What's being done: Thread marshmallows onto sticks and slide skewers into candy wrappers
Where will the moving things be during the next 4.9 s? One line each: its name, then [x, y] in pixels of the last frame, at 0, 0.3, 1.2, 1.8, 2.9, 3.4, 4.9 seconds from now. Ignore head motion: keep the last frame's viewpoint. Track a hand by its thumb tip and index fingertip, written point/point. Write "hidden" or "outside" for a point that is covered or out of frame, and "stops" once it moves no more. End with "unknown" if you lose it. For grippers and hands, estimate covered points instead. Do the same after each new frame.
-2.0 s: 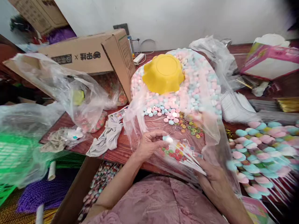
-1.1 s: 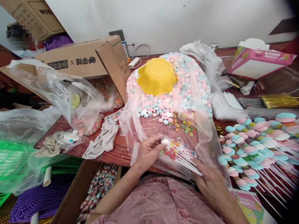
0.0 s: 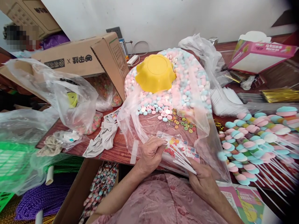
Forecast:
bundle of white sticks: [184, 162] [182, 161] [204, 152] [197, 157] [188, 159] [185, 157] [198, 158]
blue and white marshmallow: [164, 143] [165, 143] [191, 140] [184, 145] [175, 144] [174, 146] [190, 148]
yellow-orange candy ring: hidden hidden hidden [172, 139] [172, 138] [170, 142] [186, 146]
left hand: [165, 145]/[169, 143] [161, 146]/[170, 144] [172, 141]/[177, 141] [173, 141]/[170, 140] [171, 141]/[173, 138] [170, 140]/[165, 132] [142, 111]/[146, 111]
right hand: [190, 169]/[177, 158] [184, 166]/[172, 156] [199, 157]/[193, 152] [200, 163]/[189, 158] [197, 167]/[183, 156] [195, 167]/[182, 155] [203, 164]/[192, 155]

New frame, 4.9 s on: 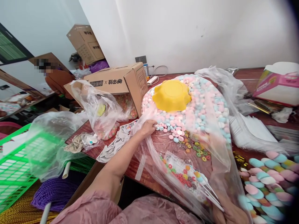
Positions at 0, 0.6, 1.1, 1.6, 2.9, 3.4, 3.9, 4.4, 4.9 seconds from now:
bundle of white sticks: [211, 195] [213, 197] [222, 205] [195, 188] [195, 191] [197, 191] [195, 187] [191, 186] [199, 185]
blue and white marshmallow: [202, 179] [202, 180] [208, 185] [183, 172] [185, 174] [184, 174] [183, 173] [181, 171] [190, 172]
yellow-orange candy ring: [198, 175] [198, 176] [203, 179] [179, 167] [181, 169] [181, 169] [180, 170] hidden hidden
blue and white marshmallow: hidden [161, 128] [167, 137] [169, 155] [174, 157] [175, 161] [174, 161] [178, 161] [186, 161]
left hand: [154, 128]/[158, 127] [161, 129]/[163, 128] [169, 139]/[169, 134] [171, 161]/[169, 150] [177, 164]/[174, 154] [177, 165]/[175, 159] [175, 170]/[175, 161] [177, 167]/[178, 162] [184, 168]/[187, 158]
right hand: [218, 204]/[205, 189] [218, 206]/[205, 189] [214, 205]/[204, 190] [197, 194]/[186, 183] [200, 201]/[186, 185] [195, 195]/[184, 192] [191, 191]/[182, 188] [187, 189]/[178, 183] [199, 190]/[188, 181]

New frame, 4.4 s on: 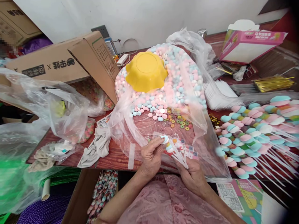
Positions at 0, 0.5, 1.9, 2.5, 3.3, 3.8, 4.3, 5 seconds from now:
bundle of white sticks: [180, 157] [186, 153] [203, 156] [202, 162] [203, 164] [203, 164] [192, 162] [184, 157]
blue and white marshmallow: [170, 147] [177, 145] [195, 149] [197, 153] [198, 154] [198, 154] [186, 153] [178, 151]
blue and white marshmallow: [164, 139] [172, 137] [189, 144] [189, 148] [189, 149] [189, 149] [178, 147] [170, 146]
yellow-green candy ring: hidden hidden hidden hidden hidden [177, 127] [165, 138] [161, 141]
left hand: [165, 146]/[165, 140] [171, 144]/[173, 134] [162, 128]/[162, 131] [173, 126]/[174, 128] [171, 123]/[173, 124] [176, 129]/[177, 130] [167, 141]/[163, 136] [161, 145]/[162, 138]
right hand: [177, 160]/[169, 159] [187, 157]/[177, 153] [203, 158]/[197, 159] [208, 164]/[195, 156] [209, 165]/[195, 155] [208, 166]/[195, 154] [199, 166]/[187, 163] [184, 161]/[177, 163]

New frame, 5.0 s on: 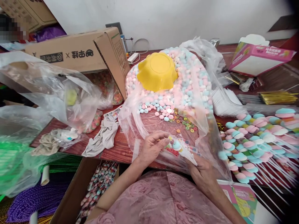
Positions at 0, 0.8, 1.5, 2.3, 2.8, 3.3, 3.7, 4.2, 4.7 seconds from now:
bundle of white sticks: [189, 156] [214, 156] [215, 158] [213, 158] [212, 159] [202, 160] [191, 157] [187, 158] [188, 164]
blue and white marshmallow: [183, 150] [202, 149] [203, 151] [200, 150] [200, 152] [196, 153] [188, 149] [186, 150] [184, 152]
yellow-orange candy ring: hidden [201, 146] [201, 148] [198, 147] [197, 149] [193, 150] [184, 146] hidden hidden
blue and white marshmallow: [176, 144] [199, 142] [199, 145] [196, 144] [195, 146] [190, 147] [180, 143] [178, 143] [176, 145]
yellow-green candy ring: [170, 138] [197, 137] [196, 140] [194, 140] [192, 141] [186, 143] [175, 140] [173, 140] [172, 140]
pink and white marshmallow: hidden hidden [147, 111] [152, 121] [152, 120] [161, 124] [169, 135] stops
left hand: [170, 141]/[171, 136] [160, 117]/[159, 120] [145, 112]/[147, 111] [153, 123]/[154, 125] [154, 120]/[154, 121] [164, 126]/[164, 118] [174, 139]/[172, 133] [171, 137]/[170, 133] [170, 140]/[174, 139]
right hand: [189, 159]/[182, 161] [200, 154]/[202, 164] [200, 155]/[197, 150] [200, 157]/[194, 154] [199, 159]/[194, 155] [201, 162]/[193, 155] [201, 162]/[188, 151] [200, 162]/[187, 152] [199, 168]/[186, 156]

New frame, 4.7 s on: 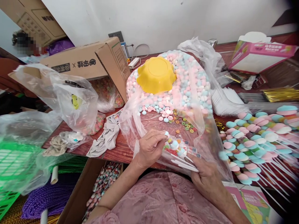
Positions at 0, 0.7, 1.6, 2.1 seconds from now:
bundle of white sticks: [186, 164] [184, 159] [180, 159] [198, 160]
blue and white marshmallow: [182, 152] [177, 149] [184, 150] [195, 152]
yellow-orange candy ring: hidden hidden [180, 147] [192, 149]
blue and white marshmallow: [175, 145] [172, 142] [177, 144] [188, 145]
yellow-green candy ring: [171, 141] [169, 137] [173, 141] [184, 142]
pink and white marshmallow: [166, 134] [167, 132] [174, 138] [184, 139]
left hand: [166, 140]/[170, 139] [168, 139]/[167, 134] [180, 134]/[177, 135] [186, 130]/[189, 141]
right hand: [197, 167]/[184, 156] [188, 162]/[175, 152] [195, 167]/[185, 159] [202, 166]/[190, 158]

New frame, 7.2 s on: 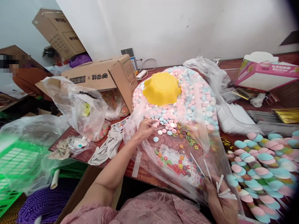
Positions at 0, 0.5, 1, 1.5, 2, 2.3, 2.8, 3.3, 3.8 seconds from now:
bundle of white sticks: [216, 184] [188, 176] [187, 182] [182, 181] [185, 173] [184, 174] [197, 178] [209, 184] [220, 190]
pink and blue marshmallow: [155, 125] [159, 148] [161, 154] [161, 155] [158, 151] [160, 154] [178, 170] [195, 172] [209, 174]
left hand: [156, 127]/[158, 124] [162, 154]/[159, 145] [166, 158]/[163, 154] [163, 158]/[163, 159] [162, 156]/[158, 145] [164, 159]/[165, 149] [177, 180]/[182, 168] [147, 165]/[149, 159] [153, 178]/[157, 175]
right hand: [207, 184]/[204, 180] [196, 183]/[182, 165] [199, 189]/[183, 172] [186, 188]/[174, 176] [177, 178]/[171, 171] [177, 177]/[172, 172] [182, 176]/[178, 177] unknown

